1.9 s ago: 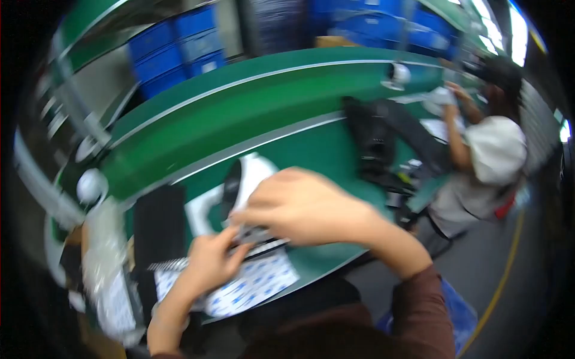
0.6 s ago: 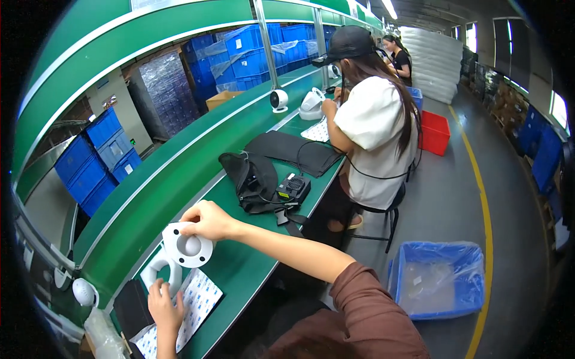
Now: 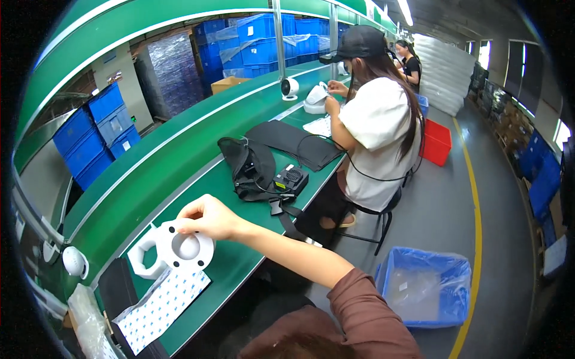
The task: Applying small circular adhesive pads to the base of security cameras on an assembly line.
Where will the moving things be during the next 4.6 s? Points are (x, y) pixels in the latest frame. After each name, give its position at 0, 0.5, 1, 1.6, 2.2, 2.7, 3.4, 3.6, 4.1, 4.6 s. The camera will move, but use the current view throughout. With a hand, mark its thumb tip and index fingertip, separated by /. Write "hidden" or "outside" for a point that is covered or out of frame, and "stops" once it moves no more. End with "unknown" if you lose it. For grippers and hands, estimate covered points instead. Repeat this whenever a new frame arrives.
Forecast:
white round security camera: (185, 245) (185, 255) (179, 249) (133, 175) (158, 177) (165, 163) stops
white round security camera: (75, 261) (75, 261) (75, 261) (75, 261) (87, 226) (96, 238) (135, 258) (140, 256) stops
3M adhesive pad sheet: (164, 308) (164, 308) (164, 308) (162, 306) (167, 302) (167, 302) (167, 302) (167, 302) (181, 297) (178, 293)
left hand: outside/(212, 345) outside outside (144, 345)/(136, 333) (108, 241)/(85, 223) (103, 208)/(108, 229) (116, 248)/(124, 245) (126, 267)/(132, 269) (158, 305)/(151, 303) (177, 292)/(176, 293)
right hand: (179, 230)/(178, 230) (177, 242)/(175, 242) (189, 229)/(184, 231) (155, 189)/(146, 188) (179, 187)/(171, 189) (120, 244)/(109, 214) (134, 249)/(145, 236) (158, 241)/(165, 231) (175, 282)/(190, 279) (193, 271)/(199, 267)

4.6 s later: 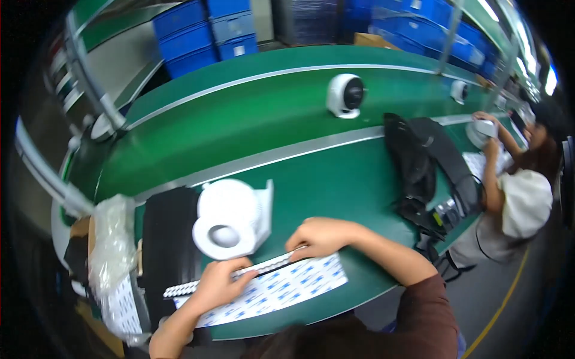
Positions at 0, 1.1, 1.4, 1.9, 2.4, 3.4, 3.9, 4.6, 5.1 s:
white round security camera: (227, 216) (227, 216) (227, 216) (227, 216) (240, 215) stops
3M adhesive pad sheet: (265, 286) (232, 293) (228, 299) (223, 299) (221, 302) (217, 298) stops
white foam ring holder: (258, 220) (258, 220) (258, 220) (239, 224) (221, 228) (216, 229) stops
left hand: (257, 274)/(252, 270) (261, 274)/(258, 270) (264, 272)/(264, 268) (264, 271)/(261, 270) (266, 273)/(267, 268) (262, 279)/(264, 276) (263, 281)/(262, 279) stops
right hand: (294, 260)/(300, 255) (286, 263)/(284, 255) (280, 263)/(277, 259) (263, 238)/(264, 220) (255, 205)/(253, 213) (278, 271)/(272, 267) (281, 273)/(274, 269) stops

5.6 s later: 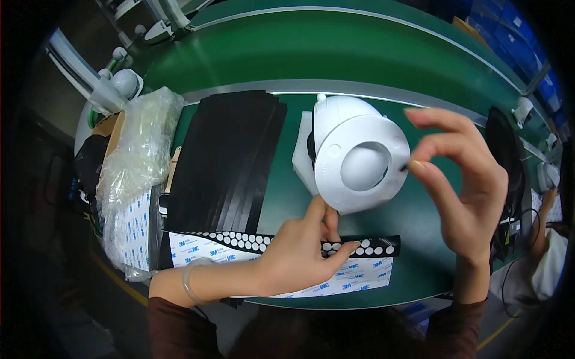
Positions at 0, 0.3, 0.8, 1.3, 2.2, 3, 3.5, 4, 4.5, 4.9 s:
3M adhesive pad sheet: (283, 262) (277, 259) (272, 257) (273, 257) (283, 262) (287, 267) (277, 264) (269, 266) (278, 269) (281, 266)
small black round adhesive pad: (405, 167) (344, 153) (351, 153) (348, 153) (336, 152) stops
left hand: (352, 246)/(331, 221) (354, 242)/(332, 195) (355, 243)/(337, 193) (355, 240)/(335, 190) (353, 243)/(327, 202) (349, 254)/(350, 249) (347, 250)/(346, 247) (347, 248)/(348, 245) (347, 247)/(348, 245) (344, 242)/(344, 236)
right hand: (416, 169)/(420, 162) (358, 149)/(361, 142) (357, 151)/(359, 144) (349, 153)/(365, 145) (417, 154)/(406, 127) (375, 253)/(375, 245) (371, 247)/(371, 240) (369, 245)/(374, 241) (368, 246)/(374, 240) (400, 234)/(404, 229)

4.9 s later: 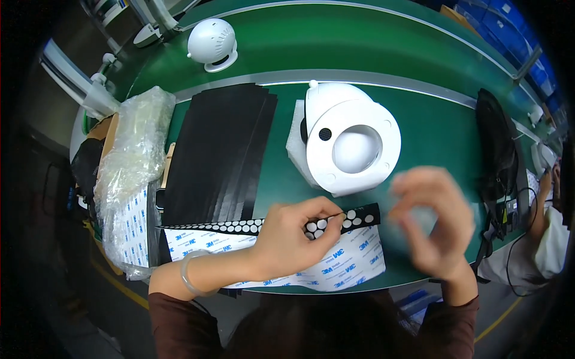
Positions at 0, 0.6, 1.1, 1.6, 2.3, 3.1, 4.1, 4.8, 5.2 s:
3M adhesive pad sheet: (279, 251) (277, 248) (276, 249) (276, 253) (275, 255) (272, 255) (271, 256) (262, 251) (265, 253)
small black round adhesive pad: hidden hidden hidden hidden hidden hidden (349, 191) (341, 181) (332, 180)
left hand: (340, 224)/(339, 219) (343, 227)/(333, 208) (343, 227)/(334, 210) (341, 235)/(341, 229) (341, 233)/(341, 231) (339, 232)/(339, 229) (345, 222)/(326, 186) stops
right hand: (394, 211)/(397, 206) (398, 125)/(396, 124) (399, 120)/(412, 98) (374, 231)/(373, 220) (368, 232)/(370, 224) (367, 230)/(369, 224) (367, 192)/(368, 184) (353, 179)/(352, 173) (354, 173)/(363, 164)

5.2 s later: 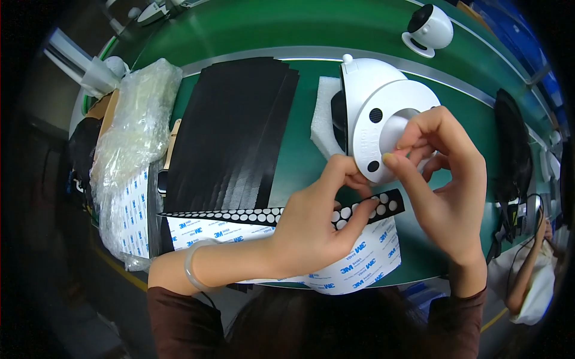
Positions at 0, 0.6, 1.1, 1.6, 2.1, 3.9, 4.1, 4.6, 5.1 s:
white round security camera: (386, 117) (387, 123) (387, 123) (387, 123) (387, 125) (372, 7) (391, 20) (480, 31) (480, 31)
3M adhesive pad sheet: (286, 244) (297, 248) (301, 249) (295, 248) (298, 246) (286, 244) (289, 243) (294, 236) (289, 227)
left hand: (373, 209)/(361, 174) (370, 226)/(372, 220) (369, 232)/(372, 221) (367, 219)/(366, 212) (371, 212)/(369, 199) (373, 233)/(365, 224) (369, 223)/(363, 213) (355, 209)/(347, 200) (356, 198)/(349, 189)
right hand: (391, 160)/(404, 151) (404, 234)/(408, 211) (397, 231)/(402, 221) (423, 216)/(427, 211) (430, 158)/(427, 152) (379, 38)/(376, 35) (405, 54)/(393, 47) unknown

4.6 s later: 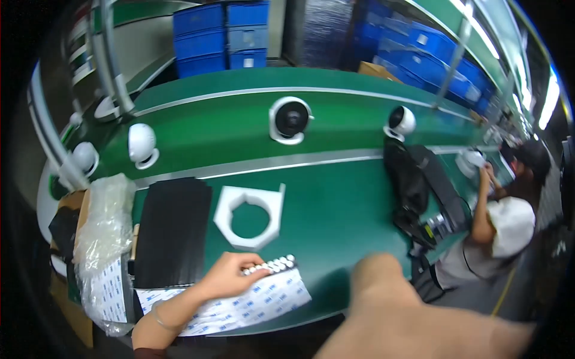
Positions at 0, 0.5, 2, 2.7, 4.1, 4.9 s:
white round security camera: (142, 144) (142, 144) (249, 204) (244, 204) stops
3M adhesive pad sheet: (229, 301) (225, 296) (223, 302) (222, 300) (284, 282) (281, 277)
left hand: (266, 274)/(262, 270) (265, 266)/(261, 262) (273, 266)/(258, 259) (263, 274)/(251, 276) (252, 280)/(251, 270) (234, 279)/(236, 271)

